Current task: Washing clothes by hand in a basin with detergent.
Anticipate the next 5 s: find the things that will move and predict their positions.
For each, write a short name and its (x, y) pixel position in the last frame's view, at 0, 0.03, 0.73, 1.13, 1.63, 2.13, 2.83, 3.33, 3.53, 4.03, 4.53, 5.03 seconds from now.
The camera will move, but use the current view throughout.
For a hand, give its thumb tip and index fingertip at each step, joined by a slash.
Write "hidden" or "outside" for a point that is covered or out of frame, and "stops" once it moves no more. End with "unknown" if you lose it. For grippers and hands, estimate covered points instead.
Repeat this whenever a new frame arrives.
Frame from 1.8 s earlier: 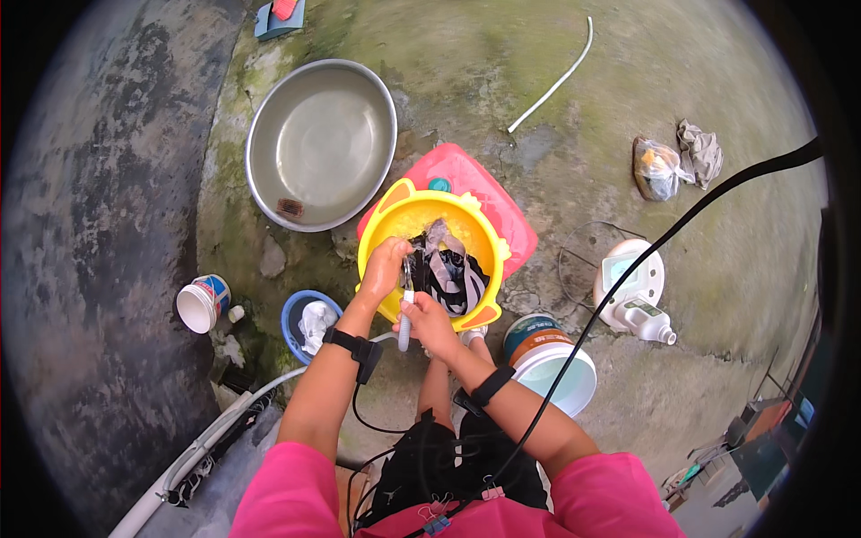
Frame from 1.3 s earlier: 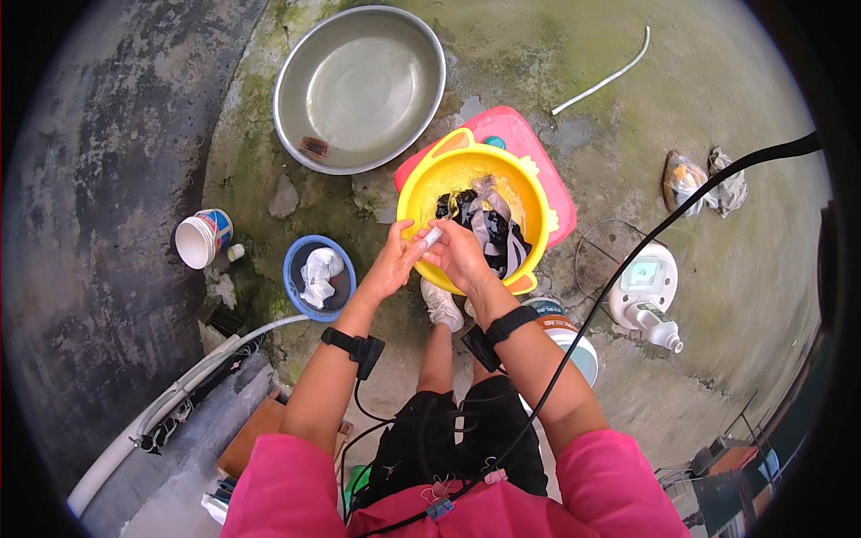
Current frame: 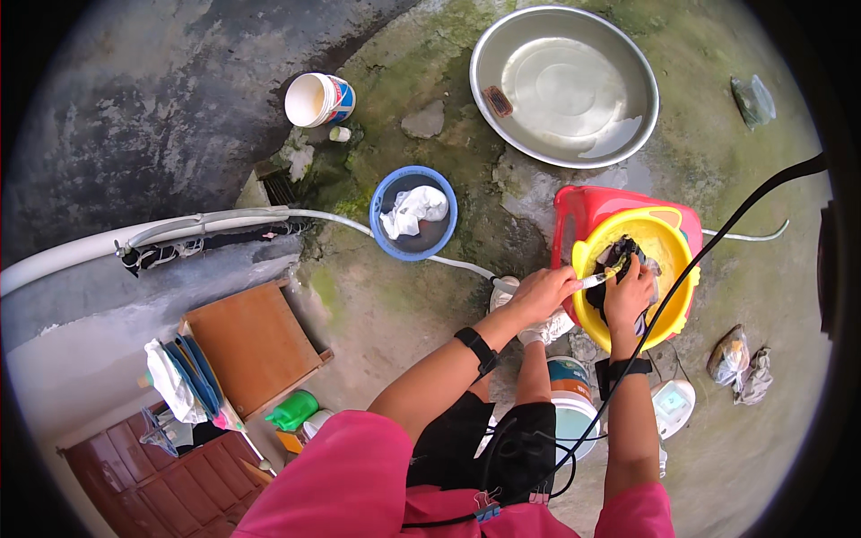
long white water hose: (587, 282) (586, 283) (578, 292) (571, 296) (580, 301) (573, 302) (558, 304) (591, 294) (598, 292) (582, 296) (591, 293) (595, 295)
left hand: (577, 279)/(569, 278) (577, 279)/(570, 278) (574, 286)/(566, 287) (570, 292)/(565, 290) (576, 304)/(563, 295) (572, 306)/(567, 298) (561, 307)/(552, 297) (597, 306)/(581, 288) (599, 298)/(591, 287) (585, 299)/(577, 290) (591, 299)/(584, 287) (595, 305)/(591, 278)
right hand: (609, 270)/(632, 253) (611, 270)/(638, 252) (637, 267)/(642, 241) (600, 291)/(608, 253) (618, 284)/(619, 247) (618, 274)/(625, 247) (571, 302)/(561, 288) (601, 297)/(599, 282) (604, 293)/(609, 281) (588, 294)/(587, 281) (600, 281)/(598, 268) (613, 284)/(620, 243)

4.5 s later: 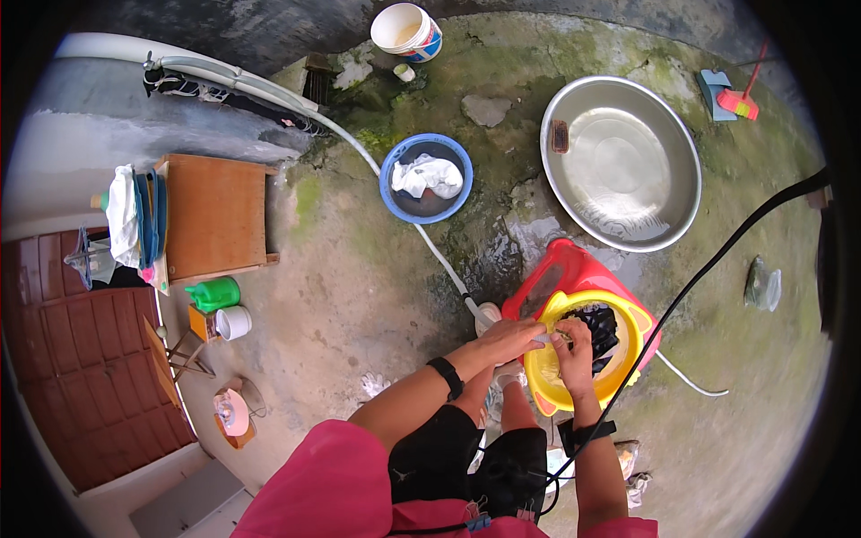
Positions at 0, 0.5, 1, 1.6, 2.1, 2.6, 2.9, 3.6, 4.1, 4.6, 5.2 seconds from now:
black garment with grey bands: (593, 334) (577, 327) (582, 334) (578, 340) (566, 347) (568, 332) (579, 342) (581, 350) (571, 330) (573, 335) (562, 332)
long white water hose: (542, 338) (543, 342) (549, 340) (538, 342) (537, 342) (531, 344) (536, 346) (551, 334) (551, 343) (556, 331) (490, 312)
left hand: (540, 343)/(539, 330) (538, 350)/(548, 327) (542, 347)/(551, 323) (532, 349)/(543, 328) (528, 348)/(539, 332) (528, 348)/(537, 332) (531, 353)/(541, 335) (540, 334)/(541, 319) (541, 328)/(554, 310) (550, 326)/(560, 300) (553, 325)/(554, 324)
right hand: (557, 333)/(561, 322) (560, 342)/(586, 314) (587, 336)/(612, 315) (593, 338)/(608, 332) (559, 355)/(591, 331) (558, 341)/(577, 314) (586, 346)/(595, 331) (603, 350)/(606, 344) (560, 350)/(572, 323) (574, 353)/(595, 325) (557, 333)/(571, 321)

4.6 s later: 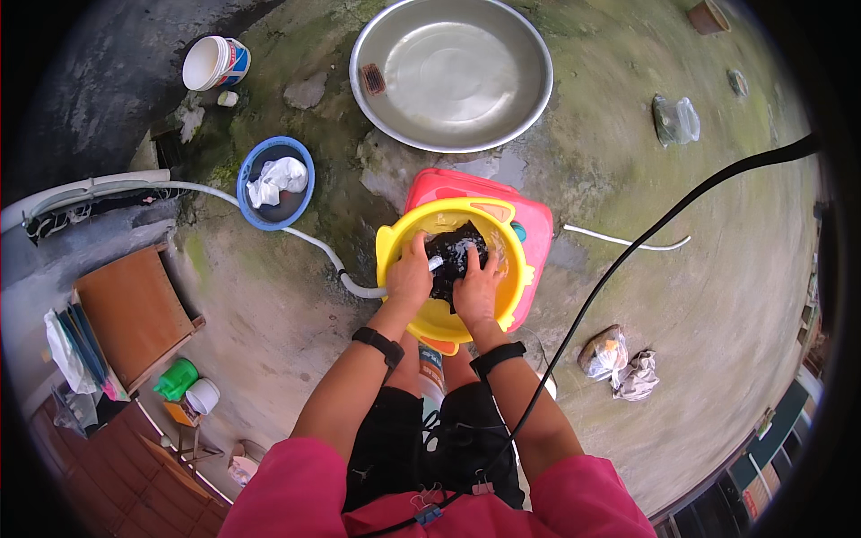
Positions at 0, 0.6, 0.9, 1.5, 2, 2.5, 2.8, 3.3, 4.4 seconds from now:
black garment with grey bands: (452, 260) (432, 263) (444, 276) (446, 275) (440, 268) (435, 272) (430, 250) (434, 267) (435, 243)
long white water hose: (433, 264) (350, 279) (421, 268) (381, 296) (412, 251) (361, 299) (363, 295) (367, 304) (362, 278)
left hand: (425, 262)/(420, 232) (422, 261)/(427, 258) (419, 268)/(419, 233) (427, 262)/(442, 237) (430, 259)/(416, 233) (410, 250)/(431, 251) (431, 249)/(433, 248) (425, 273)/(420, 231) (451, 267)/(434, 220)
right hand: (464, 277)/(471, 239) (419, 268)/(431, 248) (470, 270)/(476, 247) (459, 277)/(450, 242) (444, 266)/(469, 241) (409, 271)/(428, 266) (429, 247)/(443, 248) (450, 275)/(451, 239) (459, 226)/(431, 221)

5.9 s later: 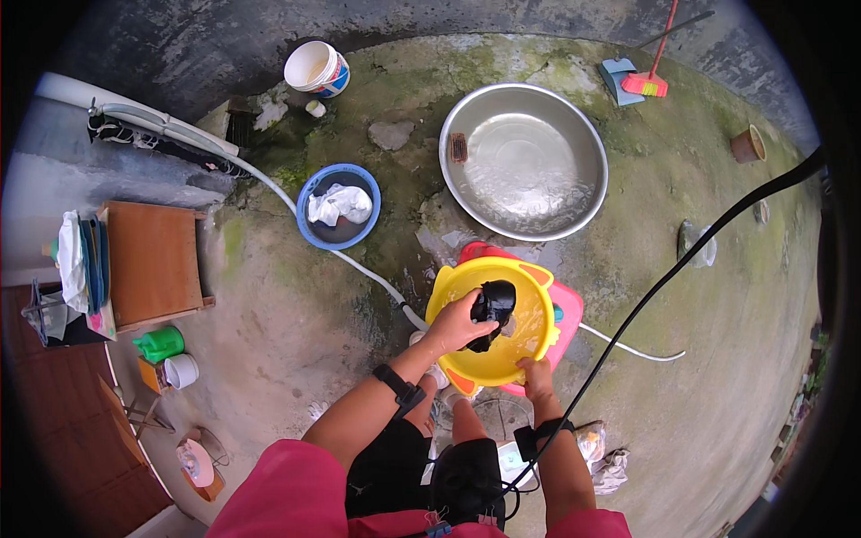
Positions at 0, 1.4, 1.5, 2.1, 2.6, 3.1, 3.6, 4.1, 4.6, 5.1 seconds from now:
yellow plastic basin with ears: (491, 323) (387, 177) (371, 172) (459, 271) (487, 319) (481, 317) (489, 318) (483, 320) (473, 311) (452, 297)
black garment with grey bands: (492, 312) (292, 303) (282, 312) (257, 301) (424, 301) (493, 325) (493, 322) (487, 324) (477, 319) (454, 307)
long white water hose: (418, 321) (306, 279) (296, 286) (274, 280) (358, 294) (419, 315) (402, 340) (400, 331) (409, 290) (391, 246)
small teal bottle cap: (557, 313) (557, 313) (557, 313) (557, 313) (557, 313) (557, 313) (557, 313) (562, 320) (593, 409) (528, 483)
left hand: (497, 323)/(485, 291) (296, 305)/(279, 287) (287, 310)/(271, 292) (254, 301)/(244, 282) (429, 301)/(422, 270) (479, 326)/(468, 313) (463, 335)/(452, 321) (452, 333)/(443, 322) (439, 327)/(432, 325) (423, 310)/(417, 312)
right hand: (518, 355)/(517, 342) (427, 188)/(433, 195) (420, 181)/(426, 188) (496, 301)/(494, 295) (516, 352)/(517, 341) (522, 347)/(521, 342) (554, 327)/(561, 292) (554, 320)/(559, 304) (582, 406)/(592, 399) (520, 481)/(528, 480)

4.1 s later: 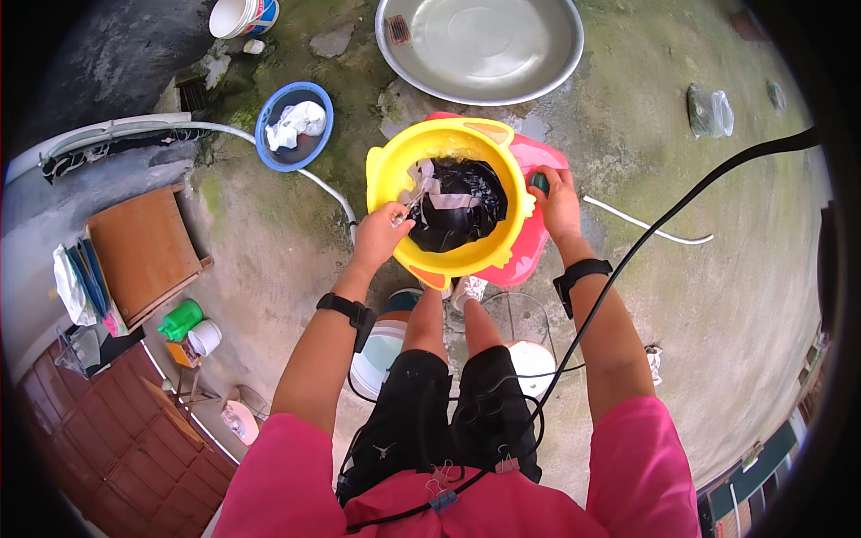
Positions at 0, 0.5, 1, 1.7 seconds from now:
yellow plastic basin with ears: (448, 199) (435, 191) (407, 180) (404, 177)
black garment with grey bands: (455, 203) (443, 200) (414, 190) (413, 188)
long white water hose: (354, 230) (352, 182) (311, 140) (310, 146)
small teal bottle cap: (538, 184) (608, 299) (547, 387) (522, 384)
left hand: (414, 220)/(403, 210) (397, 216)/(390, 215) (373, 201)/(368, 205) (372, 207)/(367, 207)
right hand: (538, 188)/(541, 169) (596, 296)/(607, 287) (540, 385)/(549, 384) (541, 367)/(551, 362)

